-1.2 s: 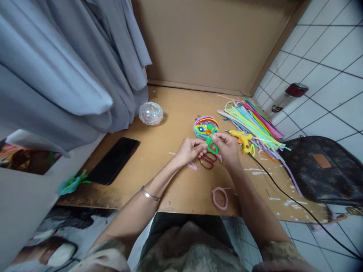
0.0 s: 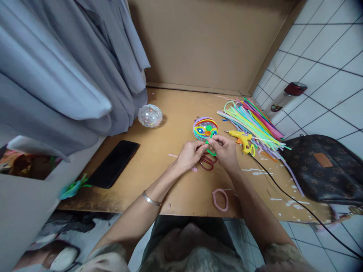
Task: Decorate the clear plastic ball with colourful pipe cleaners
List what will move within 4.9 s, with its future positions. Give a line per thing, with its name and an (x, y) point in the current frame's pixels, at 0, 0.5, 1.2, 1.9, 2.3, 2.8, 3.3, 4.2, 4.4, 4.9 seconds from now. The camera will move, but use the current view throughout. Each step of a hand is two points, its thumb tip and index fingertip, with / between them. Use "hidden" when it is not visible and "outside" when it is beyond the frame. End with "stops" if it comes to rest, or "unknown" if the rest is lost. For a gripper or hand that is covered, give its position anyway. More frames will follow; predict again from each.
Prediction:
green pipe cleaner loop: (210, 149) (211, 149) (213, 148) (212, 147) (211, 147) (210, 148) (210, 151) (212, 151) (212, 149) (204, 136)
left hand: (207, 145)/(208, 153) (210, 147)/(208, 151) (214, 147)/(208, 152) (213, 146)/(206, 148) (212, 144)/(207, 148) (211, 145)/(208, 147) (211, 145)/(207, 146) (213, 148)/(210, 150) (213, 146)/(208, 148) (201, 134)/(197, 136)
right hand: (208, 139)/(208, 144) (207, 139)/(210, 145) (209, 137)/(211, 144) (210, 136)/(209, 143) (208, 138)/(210, 143) (207, 140)/(210, 144) (207, 140)/(208, 143) (213, 135)/(215, 138) (213, 135)/(215, 139) (205, 139)/(204, 140)

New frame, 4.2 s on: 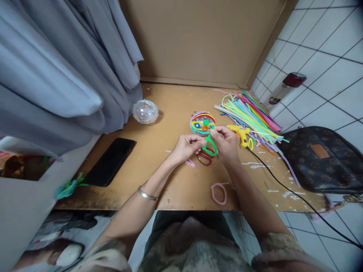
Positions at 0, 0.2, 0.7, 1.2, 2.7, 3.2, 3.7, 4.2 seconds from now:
green pipe cleaner loop: (209, 146) (209, 144) (201, 130) (202, 130) (203, 132) stops
left hand: (210, 143)/(207, 145) (210, 141)/(206, 143) (198, 129)/(194, 131) (200, 129)/(194, 135) (200, 133)/(197, 126) (198, 132)/(196, 130) stops
right hand: (209, 130)/(212, 133) (210, 129)/(212, 133) (201, 134)/(201, 135) (198, 137)/(198, 137) (198, 138)/(199, 140) stops

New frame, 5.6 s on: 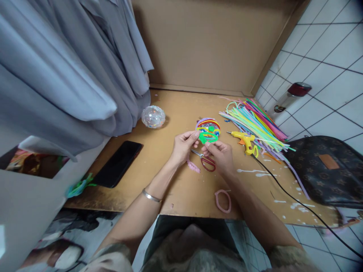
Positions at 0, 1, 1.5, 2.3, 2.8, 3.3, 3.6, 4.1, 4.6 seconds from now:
left hand: (202, 133)/(202, 135) (202, 132)/(199, 140) (207, 138)/(203, 142) (206, 136)/(199, 146) (206, 136)/(201, 146) (207, 138)/(202, 145) stops

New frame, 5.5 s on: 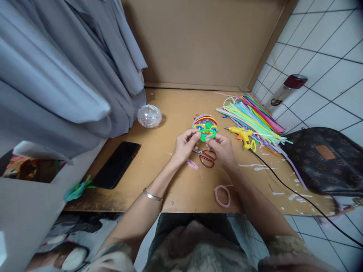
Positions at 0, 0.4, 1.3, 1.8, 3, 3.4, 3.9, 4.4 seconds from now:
green pipe cleaner loop: (207, 136) (205, 137) (201, 130) (190, 124) (188, 122) (184, 120) stops
long green pipe cleaner: hidden hidden hidden hidden (328, 59) (263, 139) (243, 140) (240, 139)
left hand: (201, 134)/(201, 135) (203, 135)/(199, 140) (202, 134)/(195, 142) (194, 126)/(188, 136) (191, 125)/(189, 133) (186, 123)/(185, 131) (187, 123)/(184, 128) (184, 123)/(184, 124)
right hand: (205, 140)/(206, 142) (205, 141)/(205, 143) (206, 138)/(207, 145) (272, 98)/(266, 99) (322, 59)/(294, 58) (228, 124)/(229, 127) (219, 131)/(219, 134) (216, 132)/(216, 136)

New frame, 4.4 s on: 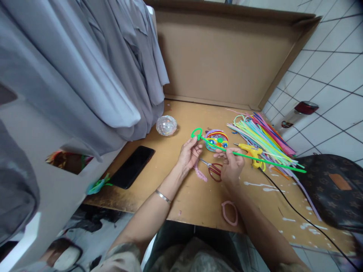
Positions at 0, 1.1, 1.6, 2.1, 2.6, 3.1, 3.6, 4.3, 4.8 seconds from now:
green pipe cleaner loop: (197, 134) (205, 139) (211, 141) (212, 141) (213, 143) (215, 144) (213, 143) (209, 141) (212, 144)
long green pipe cleaner: (251, 158) (252, 181) (251, 186) (264, 185) (263, 182) (277, 180) (270, 182) (265, 178) (226, 197)
left hand: (199, 137)/(198, 138) (207, 142)/(205, 144) (212, 145)/(210, 148) (213, 145)/(211, 150) (216, 148)/(213, 149) (217, 149)/(213, 151) (215, 148)/(212, 151) (212, 145)/(207, 149) (215, 149)/(212, 149)
right hand: (228, 148)/(227, 152) (216, 153)/(215, 150) (219, 150)/(217, 150) (217, 150)/(215, 151) (218, 150)/(217, 153) (219, 151)/(218, 156) (217, 151)/(214, 151) (216, 149)/(212, 150) (212, 152)/(214, 155)

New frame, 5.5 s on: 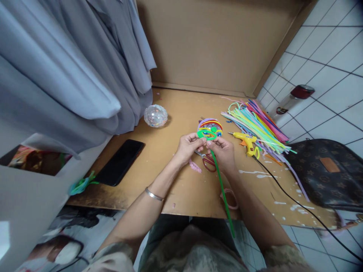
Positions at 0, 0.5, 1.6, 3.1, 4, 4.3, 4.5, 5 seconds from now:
green pipe cleaner loop: (206, 134) (200, 129) (206, 136) (207, 136) (210, 142) (212, 142) stops
left hand: (209, 140)/(205, 142) (203, 134)/(199, 137) (208, 140)/(203, 144) (207, 138)/(203, 143) (208, 137)/(205, 140) (209, 140)/(206, 137) (208, 140)/(207, 137) (210, 140)/(209, 137)

